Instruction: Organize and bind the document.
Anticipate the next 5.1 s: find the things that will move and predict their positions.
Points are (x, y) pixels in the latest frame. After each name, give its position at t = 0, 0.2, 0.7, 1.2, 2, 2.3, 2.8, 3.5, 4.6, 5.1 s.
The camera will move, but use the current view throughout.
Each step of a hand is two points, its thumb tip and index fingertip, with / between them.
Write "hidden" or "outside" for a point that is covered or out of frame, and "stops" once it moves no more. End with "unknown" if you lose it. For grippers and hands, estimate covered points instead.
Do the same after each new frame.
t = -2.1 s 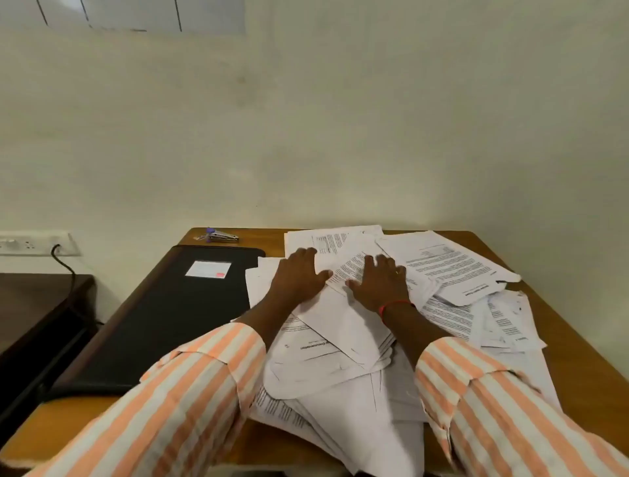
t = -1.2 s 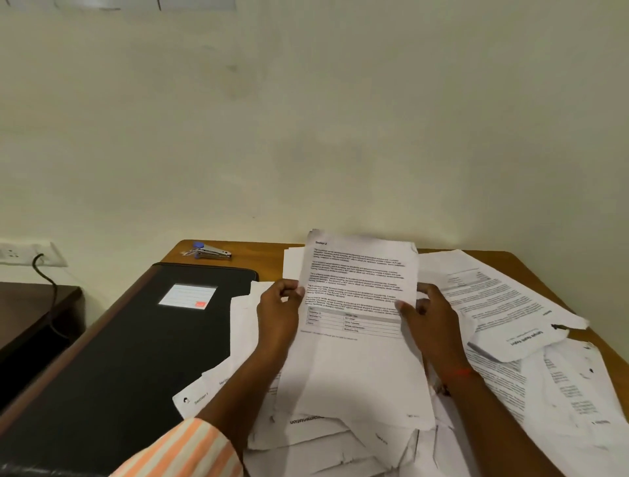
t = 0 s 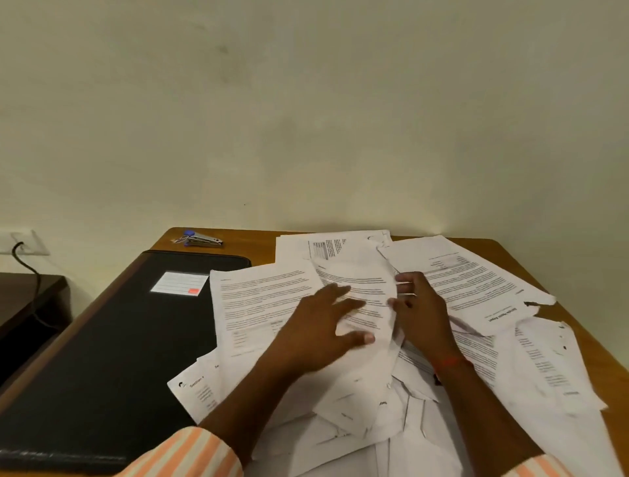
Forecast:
Sample Health Report document: (467, 282) (467, 279) (399, 256) (346, 348) (328, 291) (324, 289) (324, 288) (328, 300) (342, 303) (296, 275)
printed sheet with table: (270, 320) (239, 311) (239, 311) (239, 311) (239, 311) (239, 311) hidden hidden hidden hidden
left hand: (373, 332)/(363, 294) (355, 342)/(343, 308) (310, 266)/(313, 266) (316, 290)/(303, 276) (274, 276)/(267, 262) (272, 276)/(266, 263) (271, 277)/(265, 264) (281, 274)/(278, 267) (292, 272)/(299, 268) unknown
right hand: (391, 301)/(396, 283) (423, 295)/(430, 291) (404, 293)/(401, 272) (411, 306)/(392, 308) (375, 327)/(371, 346) (342, 377)/(362, 372) (409, 294)/(401, 296) (408, 313)/(390, 308) (388, 294)/(384, 287) (350, 337)/(387, 313)

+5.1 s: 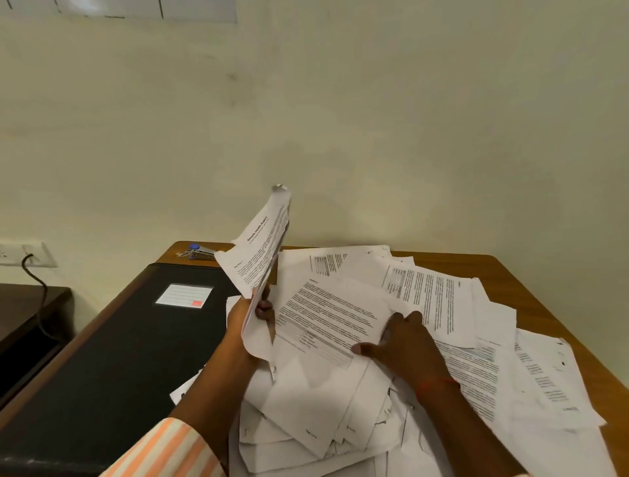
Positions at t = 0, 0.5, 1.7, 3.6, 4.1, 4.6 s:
Sample Health Report document: (297, 288) (257, 263) (347, 316) (287, 269) (277, 269) (268, 268)
printed sheet with table: (324, 349) (339, 339) hidden hidden hidden hidden
printed sheet with table: hidden hidden hidden (350, 343) (383, 304) (394, 295)
right hand: (350, 351)/(386, 328) (385, 325)/(402, 332) (413, 291)/(401, 287) (355, 334)/(387, 334) (436, 304)/(436, 308) (449, 291)/(444, 297)

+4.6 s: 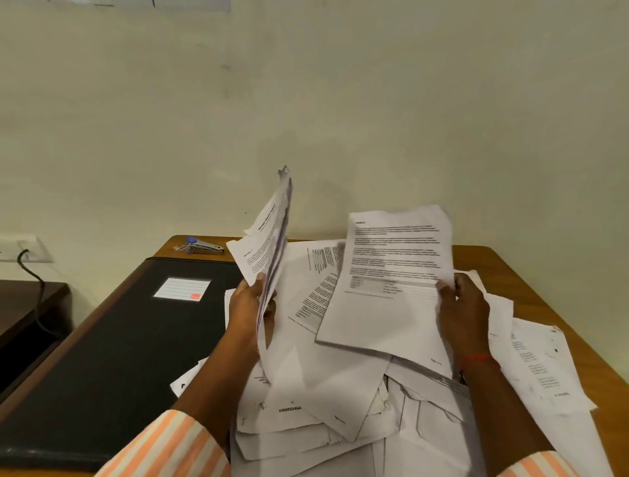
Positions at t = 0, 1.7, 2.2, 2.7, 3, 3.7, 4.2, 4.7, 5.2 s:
Sample Health Report document: (265, 261) hidden hidden (279, 274) (338, 295) (348, 251) (347, 258) (351, 255) (350, 250)
printed sheet with table: (324, 354) (338, 342) (334, 343) (355, 312) hidden hidden hidden hidden hidden
right hand: (445, 281)/(440, 286) (372, 313)/(409, 318) (374, 334)/(404, 306) (408, 292)/(403, 289) (390, 292)/(388, 285) (383, 283)/(396, 264) (381, 288)/(385, 269) (367, 297)/(376, 281) (362, 304)/(369, 289)

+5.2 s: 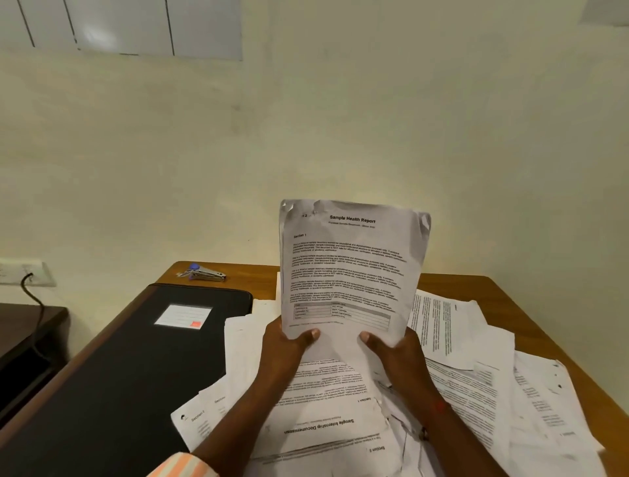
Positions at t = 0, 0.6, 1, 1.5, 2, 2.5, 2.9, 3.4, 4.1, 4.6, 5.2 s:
Sample Health Report document: (351, 280) (354, 274) (355, 279) (350, 290) (352, 287) (335, 328) (347, 377) (338, 385) (328, 357) (358, 288) (349, 286)
left hand: (321, 329)/(307, 313) (321, 330)/(310, 313) (325, 330)/(312, 312) (307, 305)/(299, 294) (313, 310)/(300, 296) (285, 283)/(292, 285) (304, 311)/(311, 313) (286, 302)/(290, 300) (266, 286)/(253, 274) (299, 289)/(293, 283) (312, 305)/(289, 291)
right hand: (362, 335)/(370, 320) (364, 334)/(372, 320) (383, 318)/(385, 304) (380, 321)/(384, 304) (373, 325)/(378, 307) (367, 347)/(359, 326) (391, 317)/(389, 310) (380, 323)/(378, 316) (364, 336)/(363, 318) (392, 310)/(403, 294) (380, 316)/(389, 299)

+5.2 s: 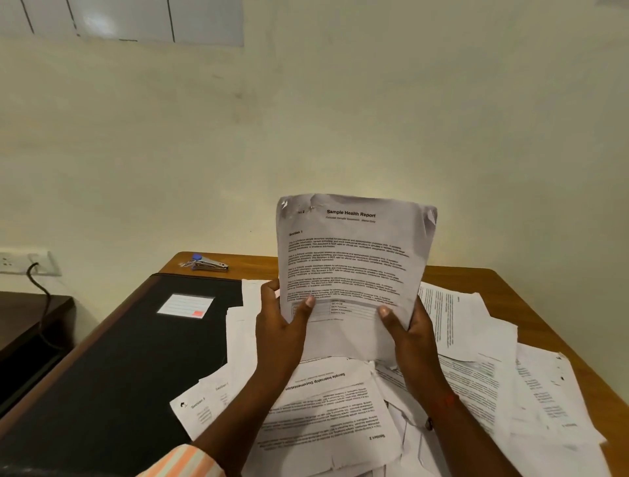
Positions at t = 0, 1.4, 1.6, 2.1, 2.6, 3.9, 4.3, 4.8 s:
small blue and silver stapler: (208, 263) (208, 263) (208, 263) (208, 263) (208, 263) (208, 250) (219, 268) (212, 275)
Sample Health Report document: (351, 277) (320, 329) (322, 347) (327, 380) (301, 386) (251, 367) (260, 369) (262, 370)
left hand: (313, 295)/(290, 282) (260, 270)/(270, 280) (265, 285)/(273, 291) (270, 290)/(276, 302) (252, 301)/(255, 315) (191, 301)/(191, 323) (197, 296)/(203, 305) (199, 294)/(203, 300)
right hand: (381, 308)/(391, 290) (355, 336)/(349, 317) (357, 335)/(346, 327) (374, 326)/(366, 321) (351, 318)/(355, 325) (225, 257)/(228, 252) (226, 274)/(235, 267) (223, 279)/(234, 266)

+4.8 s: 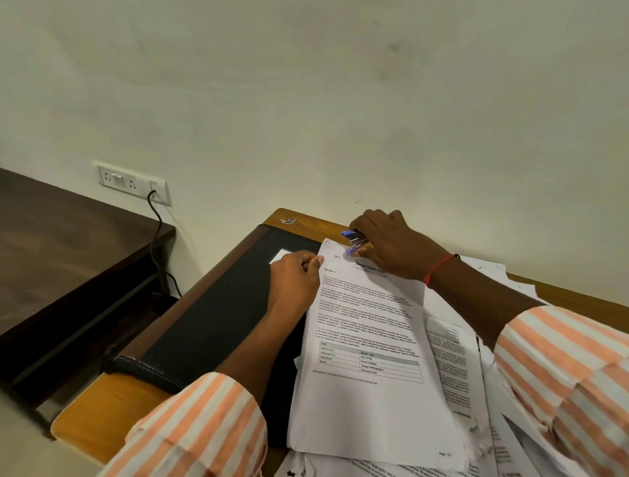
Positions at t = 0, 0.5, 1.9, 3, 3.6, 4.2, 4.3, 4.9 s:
small blue and silver stapler: (354, 242) (347, 231) (372, 218) (326, 233) stops
Sample Health Report document: (371, 349) (372, 347) (371, 348) (368, 334) (431, 302) (445, 276) (407, 262) (244, 297)
left hand: (319, 257)/(320, 262) (319, 256)/(321, 262) (319, 260)/(321, 267) (308, 257)/(312, 276) (381, 286)/(385, 287) (379, 298)/(367, 280) (348, 279)/(329, 253) (195, 300)/(186, 272)
right hand: (351, 248)/(357, 236) (342, 236)/(344, 225) (379, 226)/(378, 213) (429, 241)/(428, 256) (470, 320)/(469, 300) (453, 344)/(457, 324) (418, 320)/(426, 304) (299, 338)/(308, 309)

